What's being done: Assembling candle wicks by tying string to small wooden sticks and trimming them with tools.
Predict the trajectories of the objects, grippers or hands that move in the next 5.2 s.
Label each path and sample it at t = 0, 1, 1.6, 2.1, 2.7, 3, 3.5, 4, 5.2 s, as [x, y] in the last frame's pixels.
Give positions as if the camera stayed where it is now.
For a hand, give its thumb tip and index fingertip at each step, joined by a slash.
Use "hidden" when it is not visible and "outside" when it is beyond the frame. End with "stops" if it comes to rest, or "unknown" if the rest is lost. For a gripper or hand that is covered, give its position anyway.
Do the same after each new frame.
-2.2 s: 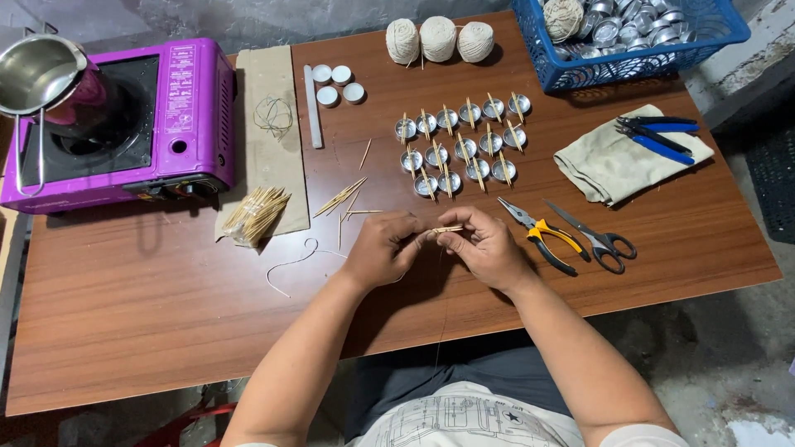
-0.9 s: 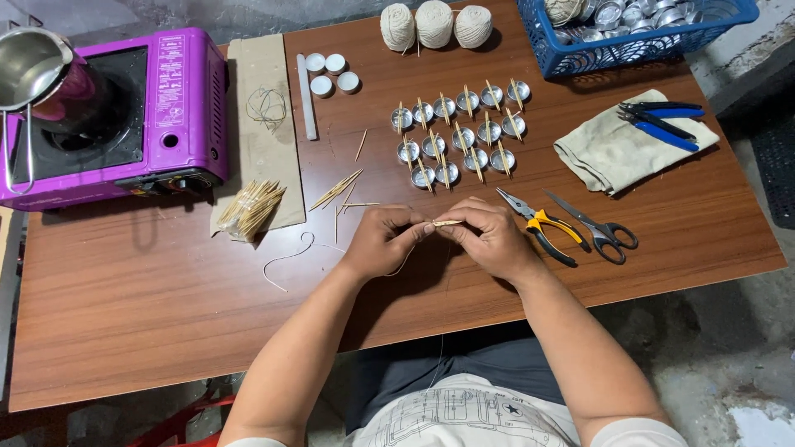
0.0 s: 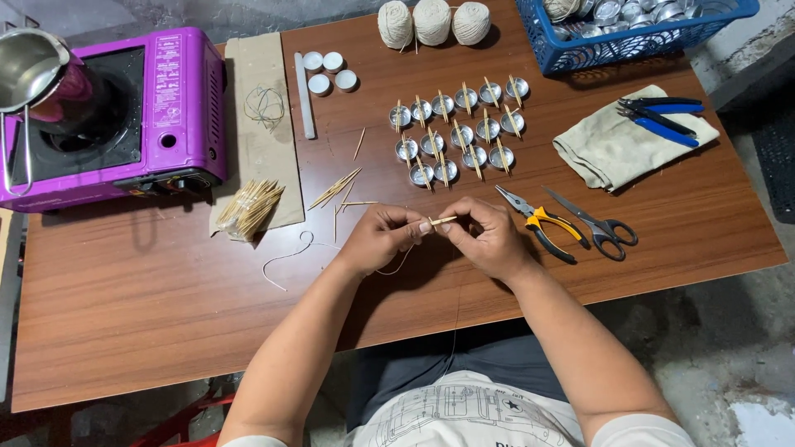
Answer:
long thin wire strand: [458, 303] [456, 302] [455, 302] [453, 302] [484, 327] [505, 327] [506, 330] [503, 331] [526, 333]
right hand: [442, 223]/[439, 218] [441, 223]/[442, 215] [442, 224]/[449, 223] [440, 218]/[437, 211] [450, 214]/[444, 210] [452, 214]/[447, 199] [440, 225]/[441, 217] stops

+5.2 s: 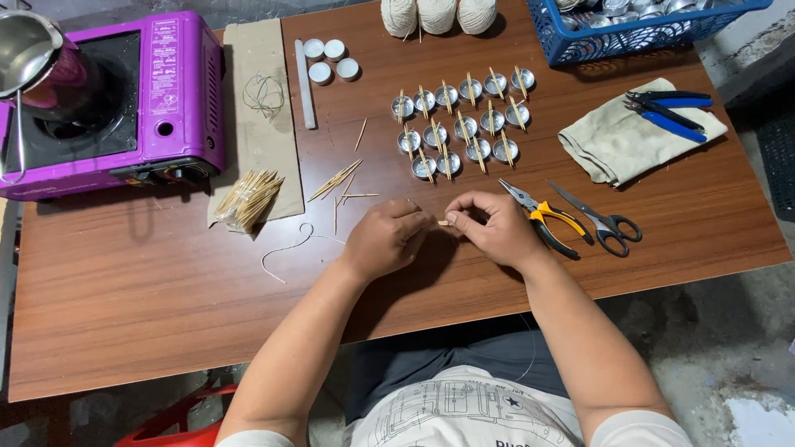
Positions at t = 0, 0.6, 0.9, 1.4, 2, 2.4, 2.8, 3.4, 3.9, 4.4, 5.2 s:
black-handled scissors: [601, 221] [601, 221] [601, 221] [601, 221] [601, 221] [601, 221] [601, 221] [601, 221] [601, 221] [610, 222] [623, 224]
left hand: [428, 224]/[427, 227] [427, 216]/[432, 219] [427, 217]/[431, 219] [434, 217]/[436, 219] [437, 224]/[440, 226] [436, 224]/[439, 225] [434, 224]/[437, 224] [445, 230]/[447, 226] [439, 223]/[443, 221] [429, 219]/[431, 219] [430, 223]/[432, 227]
right hand: [449, 215]/[446, 214] [439, 216]/[440, 209] [441, 220]/[439, 209] [443, 219]/[440, 217] [445, 221]/[446, 228] [449, 220]/[447, 223] [448, 219]/[445, 220] [455, 219]/[453, 227] [451, 223]/[449, 227] [563, 210]/[555, 193] [636, 248]/[632, 213]

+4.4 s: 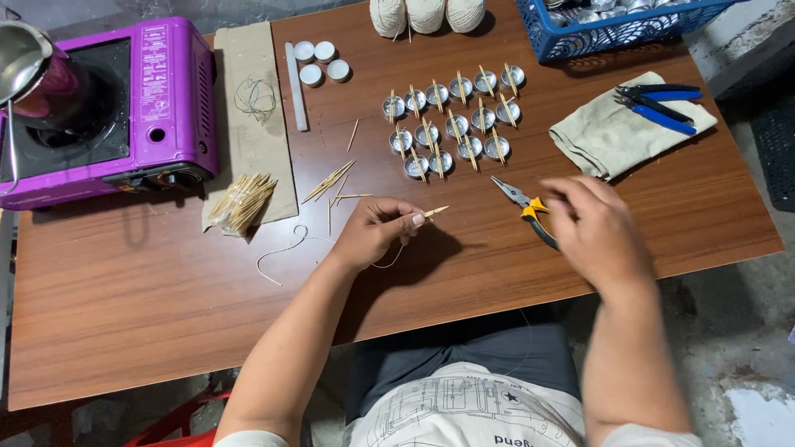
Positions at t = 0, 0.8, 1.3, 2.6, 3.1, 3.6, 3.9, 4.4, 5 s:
black-handled scissors: [602, 216] [614, 217] [467, 297] [459, 271] [457, 269] [458, 264] stops
long thin wire strand: [523, 315] hidden hidden [499, 361] [503, 361] stops
right hand: [555, 205]/[547, 188] [629, 241]/[624, 206] [481, 329]/[449, 305] [457, 289]/[445, 273] [452, 285]/[441, 272] [454, 276]/[443, 266] [447, 274]/[443, 267] stops

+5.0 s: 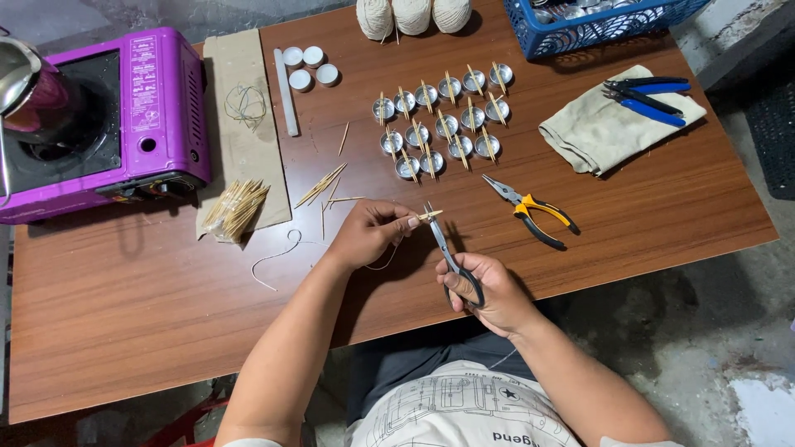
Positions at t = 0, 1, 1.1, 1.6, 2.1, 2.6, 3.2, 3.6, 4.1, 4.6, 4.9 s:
small wooden sticks with white wick string: [425, 217] [412, 208] [411, 206] [417, 220] [419, 221] [419, 221] [416, 223] [413, 225] [411, 240] [410, 258] [411, 260]
black-handled scissors: [453, 266] [497, 250] [544, 220] [597, 222] [583, 208] stops
yellow and black needle-nose pliers: [523, 206] [523, 206] [523, 206] [523, 206] [523, 206] [530, 200] [500, 247] [493, 269] [471, 270] [465, 281] [464, 282]
long thin wire strand: [502, 359] [514, 310] [520, 276] [522, 268] [522, 268] [522, 268] [551, 224] stops
left hand: [416, 221]/[420, 218] [408, 214]/[410, 213] [407, 212]/[409, 211] [410, 226]/[415, 229] [411, 226]/[415, 230] [412, 226]/[415, 226] [411, 227]/[414, 227] [409, 230]/[411, 231] [406, 246]/[410, 247] [404, 263]/[408, 263] [405, 266]/[408, 266]
right hand: [440, 272]/[435, 270] [477, 280]/[495, 245] [525, 244]/[564, 220] [600, 244]/[606, 257] [576, 222]/[581, 199] [534, 223]/[539, 190] [497, 280]/[492, 225] [488, 312]/[476, 276] [485, 287]/[455, 265] [479, 294]/[448, 274] [478, 296]/[447, 278]

